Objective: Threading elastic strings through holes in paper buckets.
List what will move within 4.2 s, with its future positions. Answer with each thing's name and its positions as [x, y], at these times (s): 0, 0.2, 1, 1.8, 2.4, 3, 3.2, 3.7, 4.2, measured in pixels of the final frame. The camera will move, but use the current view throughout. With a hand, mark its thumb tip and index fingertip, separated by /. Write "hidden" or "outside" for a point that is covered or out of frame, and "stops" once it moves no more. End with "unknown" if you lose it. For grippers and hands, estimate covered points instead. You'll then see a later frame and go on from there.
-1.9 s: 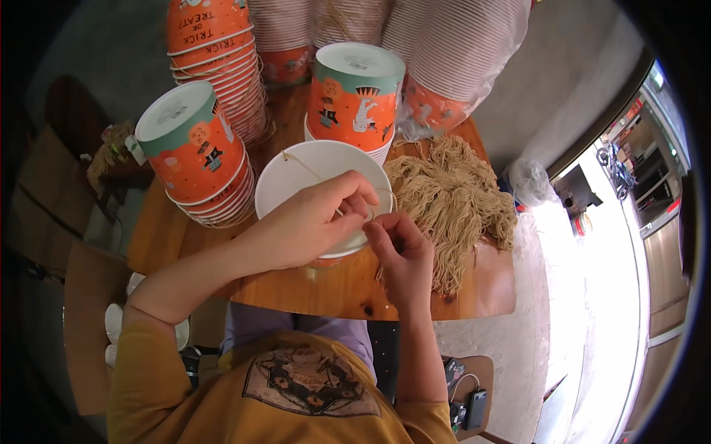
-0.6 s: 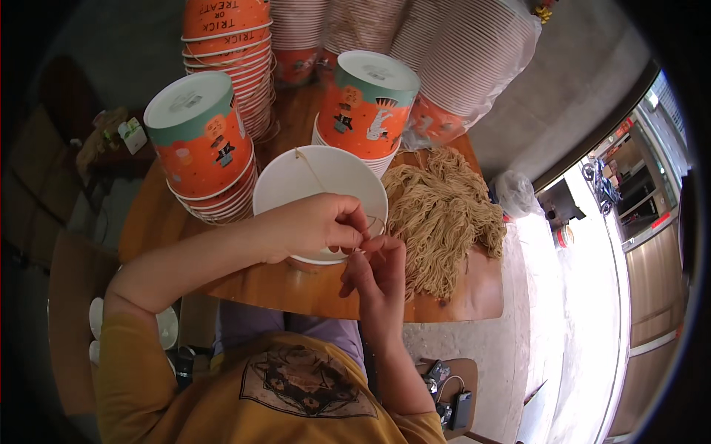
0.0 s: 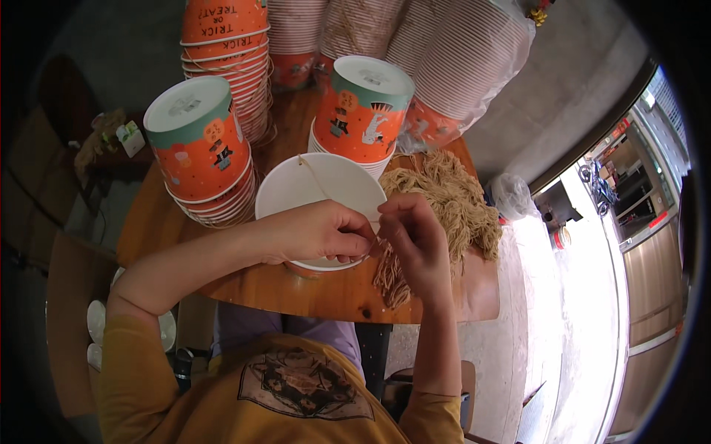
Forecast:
left hand: [369, 253]/[372, 257] [372, 247]/[372, 255] [363, 244]/[372, 244] [350, 249]/[368, 225] [349, 245]/[354, 236] [352, 248]/[352, 236] [355, 248]/[360, 232] [362, 251]/[371, 220] [362, 252]/[366, 210]
right hand: [384, 222]/[384, 215] [390, 235]/[393, 229] [356, 262]/[364, 252] [361, 251]/[371, 248] [362, 250]/[371, 248] [361, 255]/[370, 251] [361, 255]/[370, 252] [374, 251]/[383, 247] [375, 257]/[380, 245]

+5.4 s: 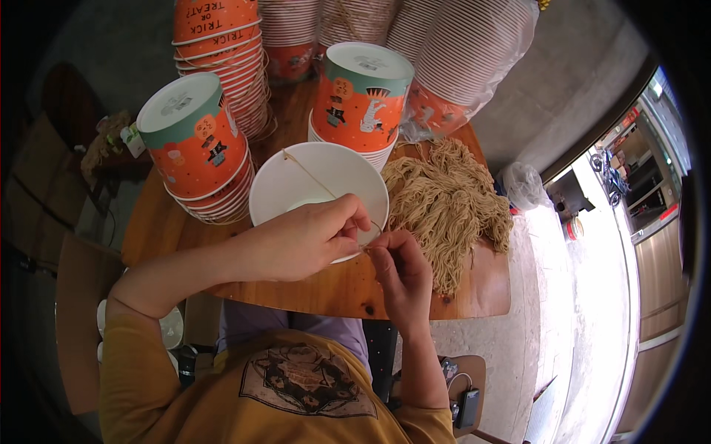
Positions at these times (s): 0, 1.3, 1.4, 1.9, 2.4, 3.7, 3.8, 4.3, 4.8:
orange Halloween paper bucket: [319, 202] [321, 202] [321, 202] [326, 202] [338, 210] [349, 187] [348, 185] stops
tan elastic string: [328, 191] [327, 190] [327, 190] [331, 190] [365, 212] [371, 169] [370, 167] [362, 175] [362, 174]
left hand: [353, 247]/[361, 225] [357, 243]/[356, 241] [357, 243]/[356, 241] [354, 242]/[353, 236] [338, 274]/[341, 246] [326, 217]/[324, 208] stops
right hand: [373, 251]/[375, 250] [362, 257]/[379, 244] [360, 256]/[378, 242] [371, 264]/[382, 261] [395, 267]/[401, 256] [351, 192]/[355, 193] [350, 195]/[353, 192] [349, 222]/[347, 203] [348, 221]/[350, 209]

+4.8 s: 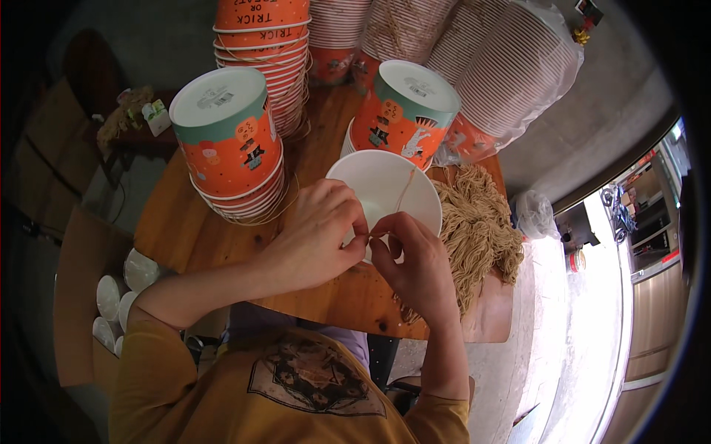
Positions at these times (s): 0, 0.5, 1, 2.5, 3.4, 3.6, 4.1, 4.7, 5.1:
orange Halloween paper bucket: [382, 205] [382, 206] [379, 208] [378, 205] [224, 227] [199, 79] [228, 127] stops
orange Halloween paper bucket: [404, 111] [404, 111] [404, 111] [404, 111] [404, 111] [404, 111] [404, 111] [404, 108] [448, 60]
tan elastic string: [400, 201] [402, 200] [397, 201] [401, 180] [290, 206] [257, 215] [281, 212] stops
left hand: [355, 240]/[354, 231] [354, 243]/[355, 232] [358, 240]/[357, 229] [348, 263]/[347, 248] [192, 133]/[214, 106] [91, 100]/[108, 80] [197, 173]/[199, 158] [353, 194]/[375, 170] [375, 173]/[381, 142]
right hand: [379, 244]/[384, 233] [374, 239]/[383, 234] [391, 232]/[394, 228] [383, 203]/[387, 209] [324, 217]/[329, 218] [283, 97]/[281, 116] [361, 139]/[370, 127] [430, 99]/[443, 87] [494, 71]/[508, 58]

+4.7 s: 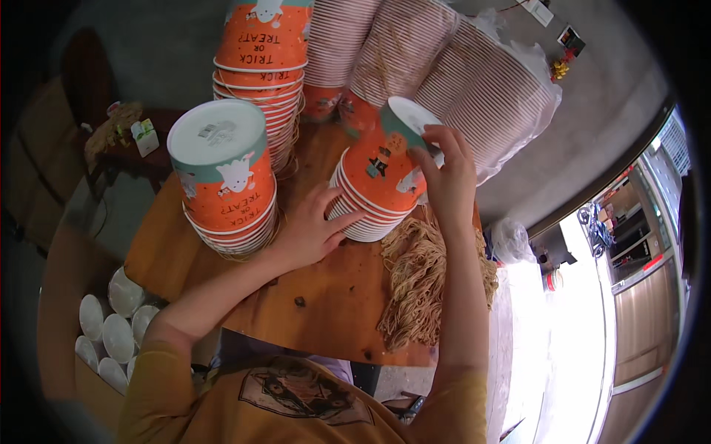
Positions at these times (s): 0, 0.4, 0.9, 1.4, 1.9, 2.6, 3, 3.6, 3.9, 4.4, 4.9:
orange Halloween paper bucket: [391, 155] [436, 116] [428, 230] [355, 251] [354, 254] [354, 254] [354, 254] [354, 254] [354, 254] [355, 254] [350, 258]
tan elastic string: hidden hidden hidden hidden [406, 328] [373, 340] [357, 319] [337, 333] [342, 330] [355, 306] [356, 307]
left hand: [339, 233]/[361, 213] [362, 216]/[369, 189] [400, 276]/[414, 263] [343, 303]/[356, 289] [393, 338]/[408, 317] [354, 346]/[358, 343] [321, 329]/[319, 329] [329, 333]/[320, 330] [332, 329]/[326, 324] [327, 298]/[340, 291] [336, 306]/[343, 300]
right hand: [417, 150]/[429, 139] [478, 130]/[491, 118] [477, 275]/[472, 273] [428, 272]/[429, 269] [413, 333]/[420, 330] [394, 331]/[396, 327] [402, 318]/[402, 311] [335, 338]/[341, 333] [339, 334]/[348, 331] [354, 315]/[363, 320] [358, 314]/[367, 319]

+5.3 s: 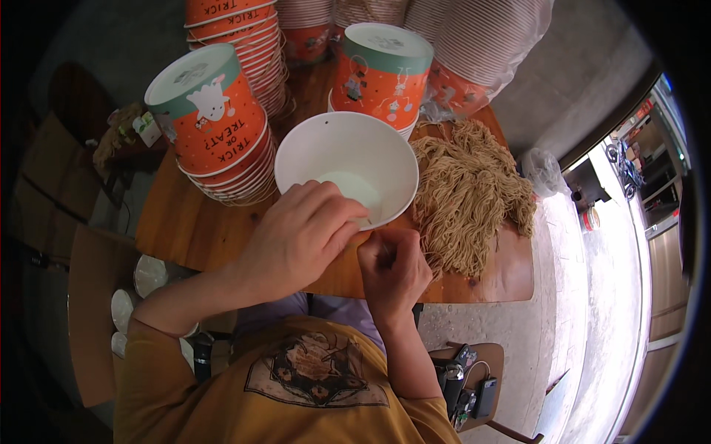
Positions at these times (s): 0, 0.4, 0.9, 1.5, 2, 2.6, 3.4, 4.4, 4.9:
tan elastic string: [370, 222] [374, 225] [373, 222] [395, 208] [393, 204] [407, 201] [398, 209] [396, 213] [400, 218]
left hand: [347, 228]/[358, 211] [366, 220]/[364, 218] [363, 219]/[366, 217] [382, 202]/[389, 188] [386, 209]/[392, 199] [401, 215]/[402, 219] [397, 206]/[404, 205] [383, 212]/[389, 206] [382, 208]/[386, 199]
right hand: [373, 237]/[384, 240] [375, 235]/[385, 238] [374, 236]/[385, 231] [386, 216]/[392, 209] [399, 207]/[399, 201] [434, 192]/[422, 188] [387, 226]/[397, 221] [397, 218]/[408, 220] [394, 218]/[406, 217]

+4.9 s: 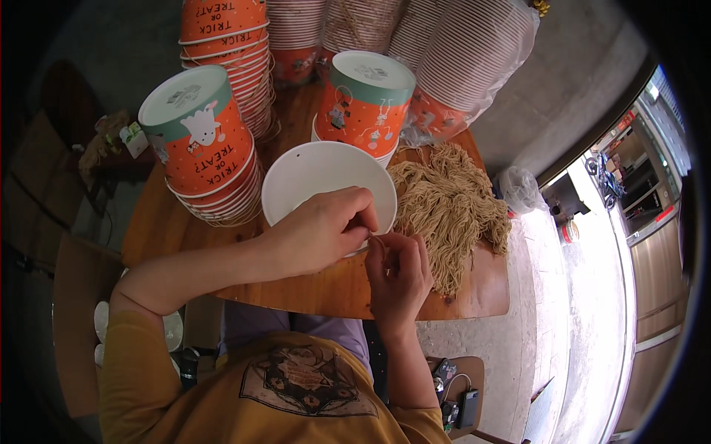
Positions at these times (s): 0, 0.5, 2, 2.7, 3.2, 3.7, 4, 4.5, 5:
tan elastic string: [378, 242] [377, 241] [383, 227] [388, 233] [383, 237] stops
left hand: [361, 233]/[366, 225] [362, 231]/[363, 224] [370, 233]/[380, 201] [368, 234]/[378, 200] [369, 239]/[381, 203] [374, 241]/[390, 207] stops
right hand: [373, 242]/[383, 241] [372, 241]/[382, 239] [387, 230]/[382, 230] [383, 235]/[391, 232] [384, 245]/[388, 244] stops

